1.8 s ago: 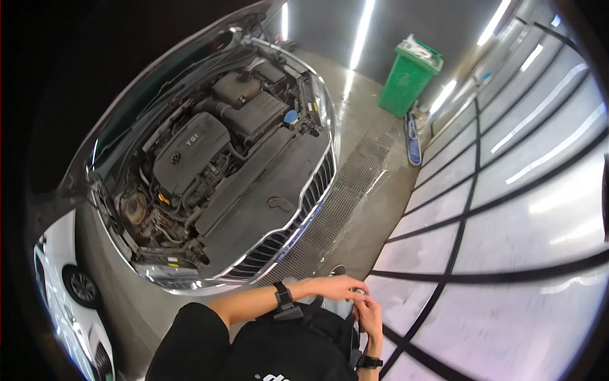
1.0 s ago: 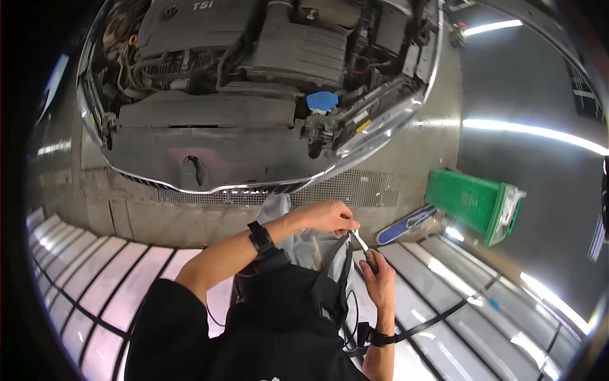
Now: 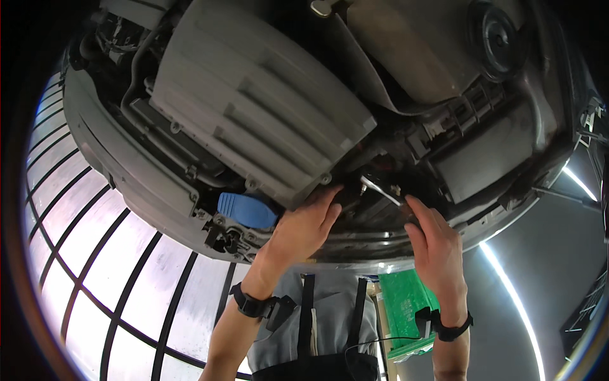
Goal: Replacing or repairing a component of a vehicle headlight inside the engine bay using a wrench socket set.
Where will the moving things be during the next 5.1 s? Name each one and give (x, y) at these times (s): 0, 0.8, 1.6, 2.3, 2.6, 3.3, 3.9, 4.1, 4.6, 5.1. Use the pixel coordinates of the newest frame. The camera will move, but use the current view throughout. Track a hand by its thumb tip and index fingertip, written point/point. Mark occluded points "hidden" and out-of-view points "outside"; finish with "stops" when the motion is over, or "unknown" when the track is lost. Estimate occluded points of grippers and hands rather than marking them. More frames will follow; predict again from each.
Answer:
ratchet wrench with brown handle: (391, 198) (412, 207) (364, 196) (363, 195) (363, 195) (383, 204) (371, 207) (368, 210) (397, 213) (390, 223)
left hand: (335, 208)/(339, 186) (322, 194)/(320, 180) (328, 194)/(328, 185) (319, 193)/(325, 178) (305, 210)/(311, 192) (311, 208)/(316, 195) (312, 210)/(315, 200) (311, 211)/(317, 200) (321, 206)/(325, 194) (328, 222)/(351, 192)
right hand: (410, 227)/(412, 200) (420, 228)/(423, 203) (372, 208)/(371, 186) (371, 207)/(362, 180) (377, 222)/(371, 189) (381, 221)/(392, 196) (366, 221)/(378, 200) (363, 225)/(375, 203) (408, 234)/(415, 215) (420, 249)/(416, 229)

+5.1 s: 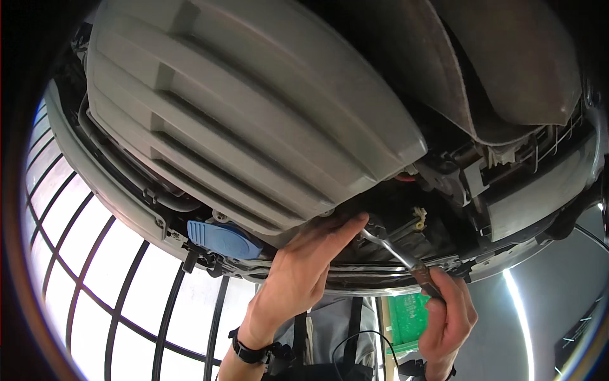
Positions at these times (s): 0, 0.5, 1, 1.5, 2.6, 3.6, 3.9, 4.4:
ratchet wrench with brown handle: (406, 261) (382, 267) (412, 232) (411, 238) (356, 266) (425, 250) stops
small metal socket: hidden hidden (361, 228) (367, 227) hidden (389, 230) stops
left hand: (326, 249)/(357, 216) (326, 248)/(354, 210) (334, 250)/(356, 209) (353, 236)/(363, 202) (365, 229)/(367, 207) (314, 229)/(315, 218) (315, 224)/(318, 207) (304, 211)/(297, 195)
right hand: (438, 297)/(437, 270) (395, 316)/(401, 284) (455, 254)/(445, 233) (439, 270)/(436, 248) (364, 290)/(382, 273) (438, 270)/(441, 250) (436, 268)/(438, 251) (436, 276)/(438, 251)

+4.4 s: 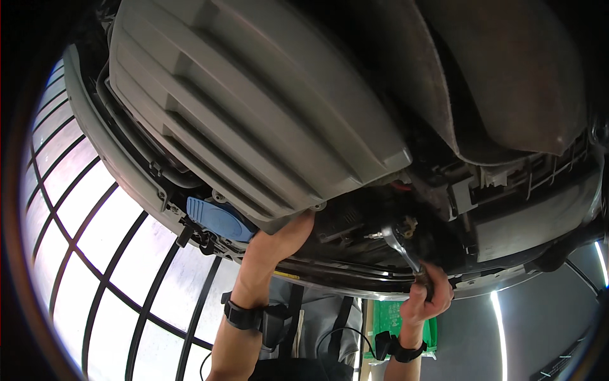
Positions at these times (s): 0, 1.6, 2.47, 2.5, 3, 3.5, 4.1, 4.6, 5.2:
ratchet wrench with brown handle: (410, 260) (299, 234) (333, 223) (335, 223) hidden hidden hidden hidden (364, 256)
left hand: (300, 202)/(295, 186) (290, 278)/(297, 245) (277, 245)/(290, 200) (276, 246)/(291, 200) (276, 232)/(289, 190) (293, 229)/(296, 193) (289, 243)/(302, 204) (289, 241)/(301, 204) (303, 233)/(317, 199)
right hand: (417, 284)/(424, 261) (334, 240)/(342, 216) (342, 232)/(350, 212) (340, 233)/(350, 212) (300, 257)/(311, 225) (331, 257)/(337, 231) (303, 276)/(297, 262) (304, 275)/(300, 258) (356, 258)/(370, 252)

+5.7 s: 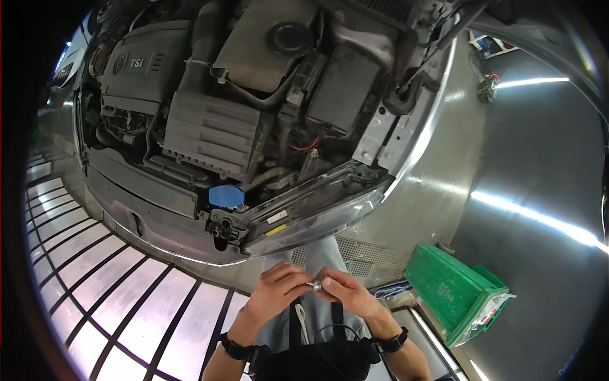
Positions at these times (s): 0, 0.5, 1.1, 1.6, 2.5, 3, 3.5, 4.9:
ratchet wrench with brown handle: (322, 285) (381, 153) (353, 160) stops
small metal socket: (310, 284) (277, 288) (354, 275) hidden hidden hidden hidden hidden
left hand: (307, 287)/(308, 280) (278, 292)/(275, 284) (356, 279)/(353, 270) (472, 148)/(468, 148) (498, 50)/(495, 49) outside (511, 13)/(514, 12) (511, 9)/(509, 11)
right hand: (324, 277)/(316, 286) (378, 160)/(382, 152) (455, 253)/(446, 256) (470, 254)/(465, 255) (533, 72)/(531, 71) (500, 81)/(502, 84) (512, 38)/(511, 39) (519, 23)/(519, 25)

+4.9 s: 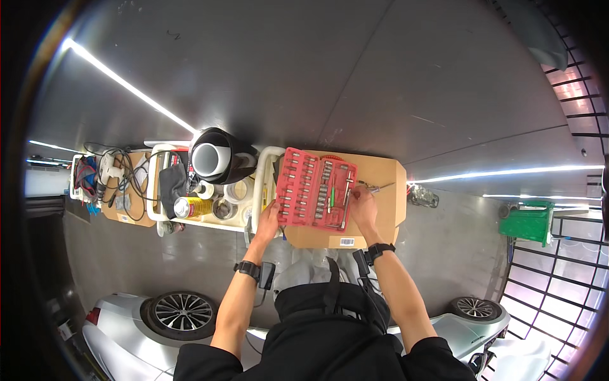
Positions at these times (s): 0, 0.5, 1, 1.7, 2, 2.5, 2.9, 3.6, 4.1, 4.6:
small metal socket: hidden hidden hidden (490, 287) (510, 290) (531, 308) (546, 294) (538, 311) (528, 320) (518, 327)
slim metal socket driver bar: hidden hidden (394, 237) (496, 292) (509, 293) (531, 307) (545, 295) (538, 311) (528, 321) (519, 327)
left hand: (276, 203)/(283, 202) (275, 206)/(277, 204) (267, 230)/(269, 214) (486, 290)/(496, 276) (507, 289)/(510, 283) (532, 306)/(532, 307) (544, 293)/(544, 293) (540, 310)/(539, 310) (529, 320)/(528, 321) (519, 326)/(517, 329)
right hand: (351, 193)/(354, 190) (349, 176)/(354, 175) (398, 229)/(397, 230) (497, 293)/(496, 290) (513, 295)/(511, 292) (531, 309)/(529, 307) (547, 298)/(547, 295) (538, 311)/(537, 309) (528, 321)/(528, 320) (520, 326)/(518, 326)

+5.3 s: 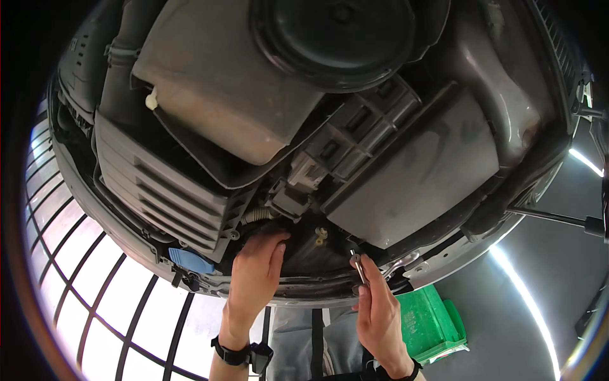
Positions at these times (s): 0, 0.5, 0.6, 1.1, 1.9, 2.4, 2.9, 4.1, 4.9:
small metal socket: (353, 253) (305, 247) (292, 236) (291, 224) (290, 219) (295, 225) (294, 220) (300, 221) hidden
slim metal socket driver bar: (361, 271) (317, 259) (302, 246) (298, 226) (300, 223) (306, 229) (302, 222) (312, 223) hidden
left hand: (280, 247)/(283, 236) (251, 272)/(252, 253) (252, 273)/(251, 254) (280, 228)/(273, 215) (282, 216)/(272, 200) (276, 244)/(275, 231) (275, 247)/(272, 232) (282, 253)/(277, 240) (268, 274)/(259, 251)
right hand: (368, 286)/(367, 255) (327, 276)/(319, 248) (314, 271)/(306, 241) (319, 238)/(303, 217) (317, 235)/(305, 217) (320, 237)/(308, 224) (318, 232)/(304, 217) (320, 230)/(319, 194) (317, 235)/(307, 219)

